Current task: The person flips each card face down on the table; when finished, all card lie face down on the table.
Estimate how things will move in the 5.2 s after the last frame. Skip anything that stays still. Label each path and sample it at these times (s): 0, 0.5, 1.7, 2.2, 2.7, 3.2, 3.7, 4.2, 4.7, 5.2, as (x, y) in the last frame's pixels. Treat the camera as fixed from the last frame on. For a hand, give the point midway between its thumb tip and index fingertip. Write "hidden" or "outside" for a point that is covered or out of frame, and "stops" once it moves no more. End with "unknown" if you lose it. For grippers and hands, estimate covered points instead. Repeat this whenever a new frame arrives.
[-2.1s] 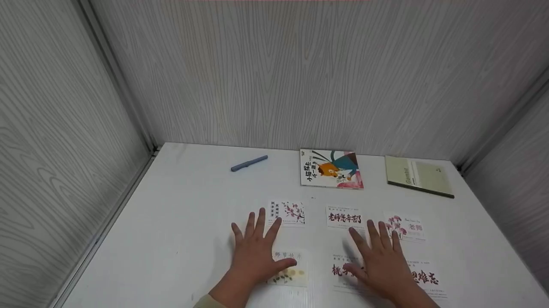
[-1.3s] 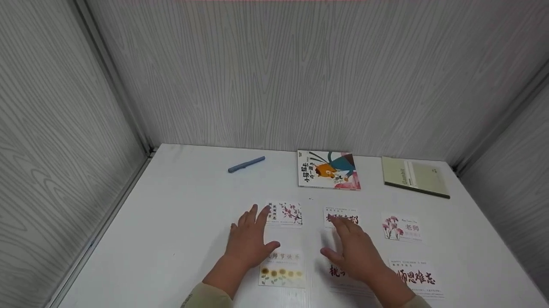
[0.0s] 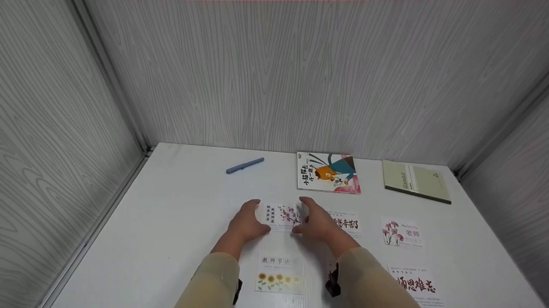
plum blossom greeting card: (282, 218) (282, 218) (283, 217) (283, 218) (283, 217) (283, 216) (286, 217) (295, 214) (295, 210) (291, 205)
left hand: (261, 210) (262, 212) (263, 211) (263, 212) (263, 211) (263, 210) (269, 211) (295, 212) (296, 203) (294, 195)
right hand: (292, 209) (290, 210) (292, 214) (293, 215) (292, 213) (292, 211) (297, 204) (296, 201) (298, 195) (290, 212)

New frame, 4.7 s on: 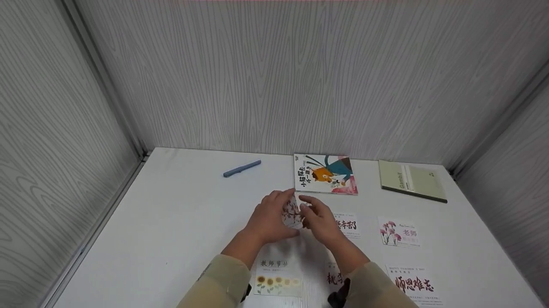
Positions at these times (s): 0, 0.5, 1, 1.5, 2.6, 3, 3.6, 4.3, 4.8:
plum blossom greeting card: (293, 212) (289, 209) (294, 209) (288, 213) (286, 218) (285, 217) (283, 219) stops
left hand: (294, 205) (292, 197) (295, 197) (285, 199) (269, 213) (268, 213) stops
right hand: (296, 197) (288, 215) (290, 218) (291, 221) (296, 216) (297, 217) (294, 219) stops

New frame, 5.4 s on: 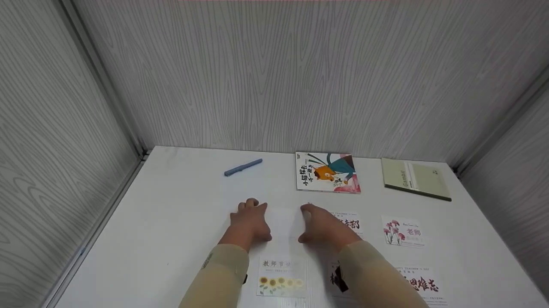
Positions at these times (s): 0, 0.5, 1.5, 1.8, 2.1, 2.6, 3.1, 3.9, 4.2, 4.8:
left hand: (265, 214) (265, 214) (306, 206) (316, 212) (324, 217) stops
right hand: (295, 219) (296, 218) (339, 207) (348, 209) (353, 218) stops

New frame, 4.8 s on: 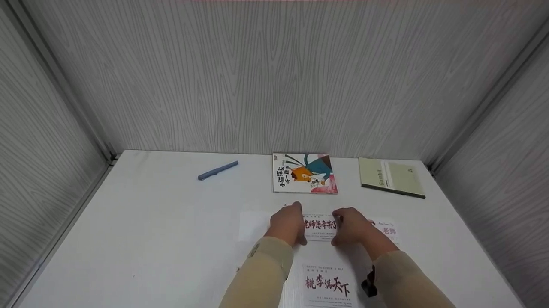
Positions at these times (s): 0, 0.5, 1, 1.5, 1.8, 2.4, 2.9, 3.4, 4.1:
white card with red calligraphy 老师您辛苦了: (320, 226) (319, 226) (320, 226) (325, 224) (326, 222) (327, 223) (326, 218) (326, 213) (329, 214)
left hand: (298, 223) (298, 222) (298, 223) (304, 219) (310, 219) (319, 220) (318, 217) (324, 207) (330, 206)

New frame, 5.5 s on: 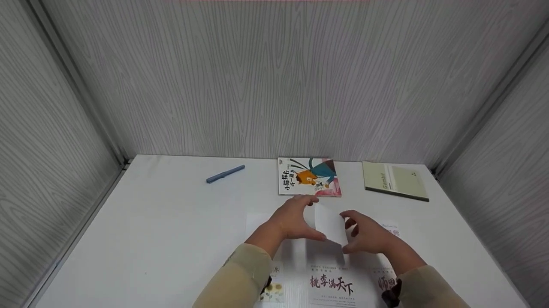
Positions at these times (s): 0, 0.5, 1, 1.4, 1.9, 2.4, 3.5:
left hand: (320, 214) (311, 222) (310, 222) (308, 223) (307, 225) (309, 223) (312, 222)

